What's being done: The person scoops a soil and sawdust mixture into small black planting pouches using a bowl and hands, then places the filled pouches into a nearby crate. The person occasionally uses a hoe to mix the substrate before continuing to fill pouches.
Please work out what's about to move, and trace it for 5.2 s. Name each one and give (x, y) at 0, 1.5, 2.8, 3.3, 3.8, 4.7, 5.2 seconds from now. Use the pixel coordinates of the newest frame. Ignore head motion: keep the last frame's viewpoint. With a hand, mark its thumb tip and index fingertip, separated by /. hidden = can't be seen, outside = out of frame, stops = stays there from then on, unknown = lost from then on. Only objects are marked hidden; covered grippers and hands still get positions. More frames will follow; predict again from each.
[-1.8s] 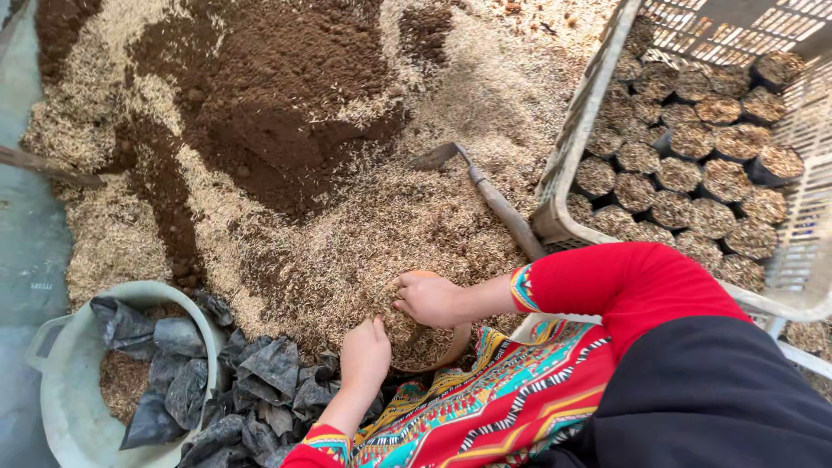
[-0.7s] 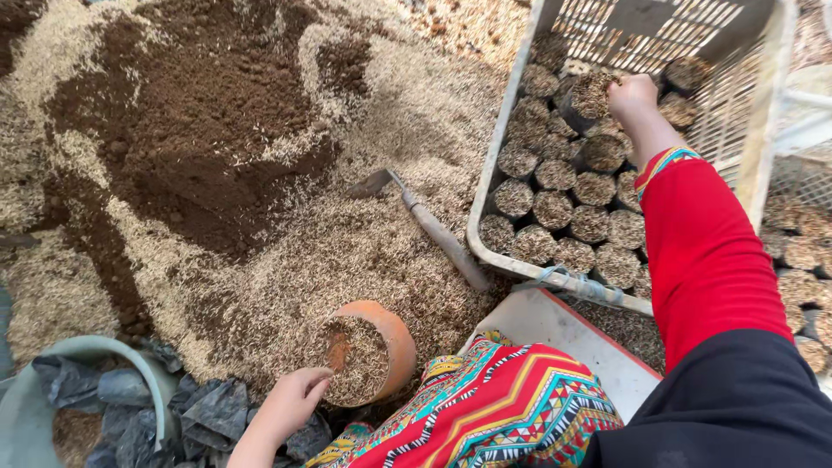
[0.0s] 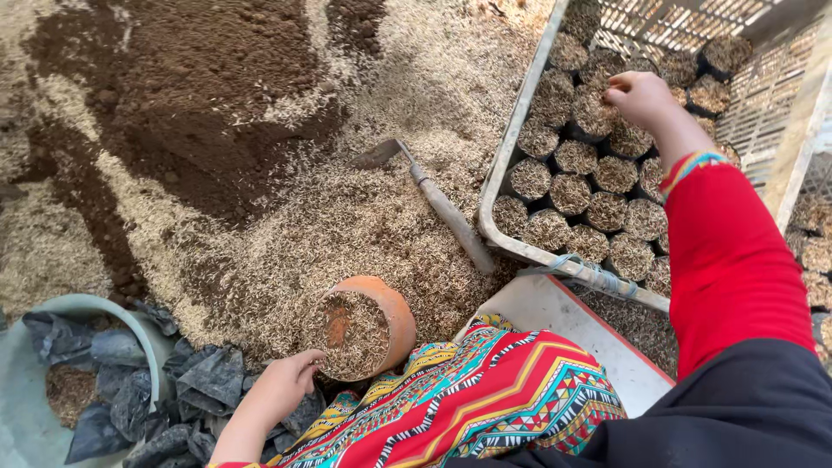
left hand: (313, 371)/(320, 358) (303, 386)/(290, 376) (286, 361)/(277, 357) (293, 354)/(282, 350) (296, 353)/(286, 344) (302, 355)/(295, 350) (245, 350)/(232, 354)
right hand: (606, 91)/(608, 82) (350, 309)/(356, 294) (350, 241)/(345, 241) (354, 229)/(364, 228) (355, 236)/(360, 234) (360, 235)/(349, 230) (353, 227)/(351, 224)

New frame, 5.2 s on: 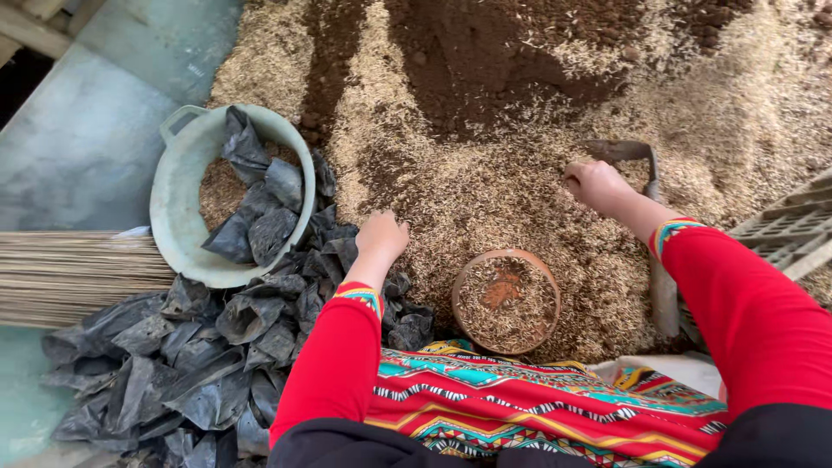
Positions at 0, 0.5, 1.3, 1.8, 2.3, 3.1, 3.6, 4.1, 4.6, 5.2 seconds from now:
small hoe with wooden handle: (657, 227) (657, 227) (657, 227) (657, 227) (657, 227) (606, 188) (455, 165) (535, 200) (552, 156) (621, 181)
left hand: (407, 226)/(390, 221) (428, 205)/(428, 194) (494, 203)/(496, 210) (504, 204)/(506, 223) (426, 203)/(404, 180) (398, 210)/(376, 213) (377, 205)/(351, 209) (444, 194)/(413, 183) (451, 189)/(441, 171) (493, 196)/(489, 174)
right hand: (570, 182)/(567, 178) (559, 194)/(564, 198) (550, 216)/(547, 202) (537, 218)/(537, 215) (707, 154)/(695, 137) (598, 211)/(618, 185) (462, 185)/(453, 153) (552, 228)/(531, 188) (556, 189)/(551, 148) (611, 206)/(619, 167)

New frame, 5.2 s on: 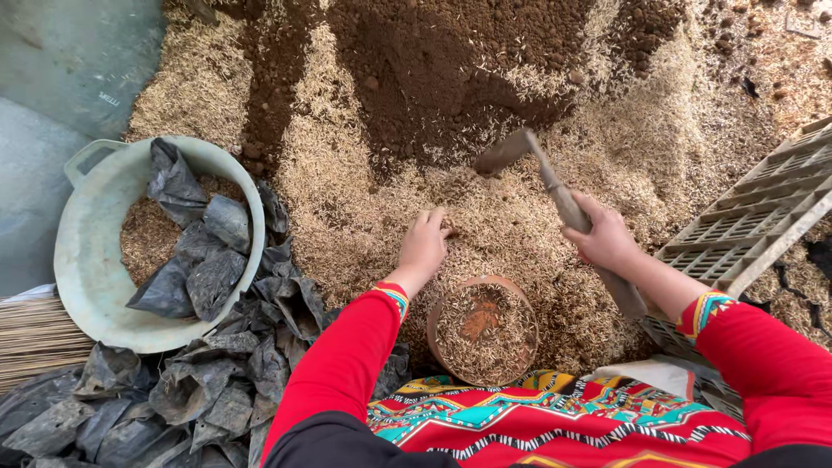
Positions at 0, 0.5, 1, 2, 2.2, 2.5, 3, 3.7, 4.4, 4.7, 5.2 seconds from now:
small hoe with wooden handle: (569, 211) (579, 233) (571, 265) (571, 265) (571, 265) (571, 265) (571, 265) (571, 265) (639, 281) (654, 294) (698, 198)
left hand: (448, 229)/(442, 208) (457, 219)/(439, 231) (440, 230)/(452, 222) (458, 243)/(460, 223) (454, 247)/(461, 222) (459, 248)/(457, 233) (462, 244)/(471, 226) (470, 252)/(476, 240) (429, 318)/(420, 300) (415, 335)/(407, 315) (427, 311)/(423, 284)
right hand: (562, 234)/(564, 195) (574, 259)/(583, 234) (509, 210)/(499, 199) (478, 223)/(479, 220) (486, 222)/(485, 227) (501, 231)/(493, 228) (516, 266)/(515, 256) (592, 283)/(603, 276) (621, 301)/(618, 295) (652, 328)/(662, 308) (679, 251)/(718, 199)

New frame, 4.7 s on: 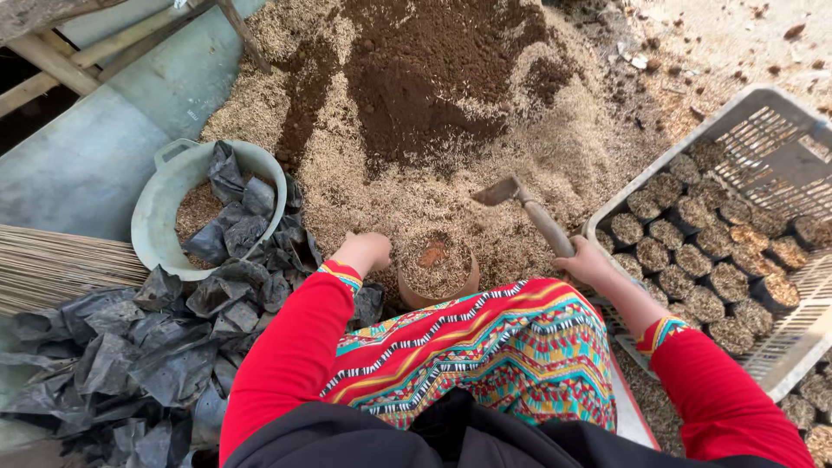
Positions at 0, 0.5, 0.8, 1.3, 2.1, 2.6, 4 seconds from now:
small hoe with wooden handle: (542, 220) (536, 135) (510, 112) (494, 151) (461, 205) (402, 99) (471, 203)
left hand: (384, 262)/(381, 254) (395, 249)/(395, 235) (420, 234)/(410, 214) (389, 232)/(366, 232) (376, 217)/(363, 228) (369, 221)/(353, 227) (404, 207)/(384, 212)
right hand: (557, 262)/(566, 252) (548, 183)/(567, 153) (514, 177)/(534, 143) (517, 215)/(526, 178) (491, 265)/(494, 238) (443, 149)/(434, 113) (499, 263)/(504, 229)

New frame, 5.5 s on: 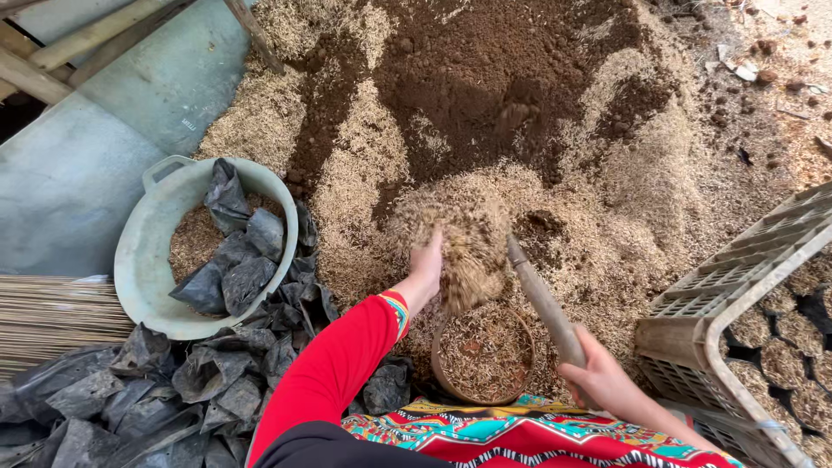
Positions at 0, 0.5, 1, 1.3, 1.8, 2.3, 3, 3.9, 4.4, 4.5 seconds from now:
small hoe with wooden handle: (536, 289) (615, 269) (544, 306) (534, 274) (537, 140) (513, 148) (530, 274) (541, 296) (616, 251) (606, 266)
left hand: (440, 224)/(425, 239) (417, 246)/(388, 256) (448, 239)/(412, 256) (435, 253)/(411, 255) (424, 248)/(400, 235) (407, 237)/(385, 243) (422, 238)/(413, 268) (421, 238)/(399, 246) (411, 248)/(389, 230) (399, 251)/(370, 241)
right hand: (557, 366)/(557, 334) (594, 322)/(610, 305) (559, 377)/(552, 348) (566, 352)/(567, 324) (551, 205)/(562, 185) (527, 215)/(534, 194) (566, 342)/(566, 314) (549, 367)/(547, 342) (598, 298)/(614, 295) (608, 307)/(627, 305)

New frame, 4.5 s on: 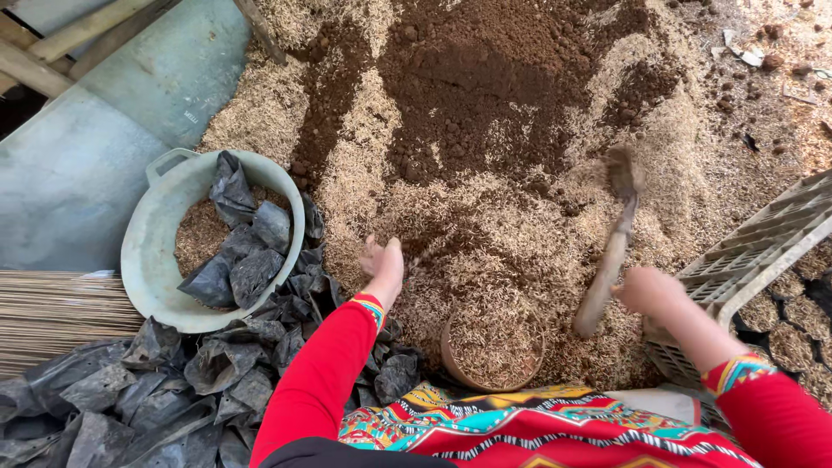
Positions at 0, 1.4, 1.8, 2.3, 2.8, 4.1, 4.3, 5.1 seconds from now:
left hand: (400, 243)/(371, 234) (464, 200)/(454, 230) (441, 222)/(426, 219) (445, 207)/(423, 209) (441, 224)/(430, 226) (408, 236)/(397, 217) (377, 225)/(355, 225) (410, 241)/(386, 231)
right hand: (609, 290)/(628, 287) (497, 209)/(530, 201) (509, 219)/(537, 205) (467, 219)/(480, 201) (481, 222)/(483, 207) (491, 234)/(480, 227) (537, 187)/(537, 171) (468, 209)/(469, 207)

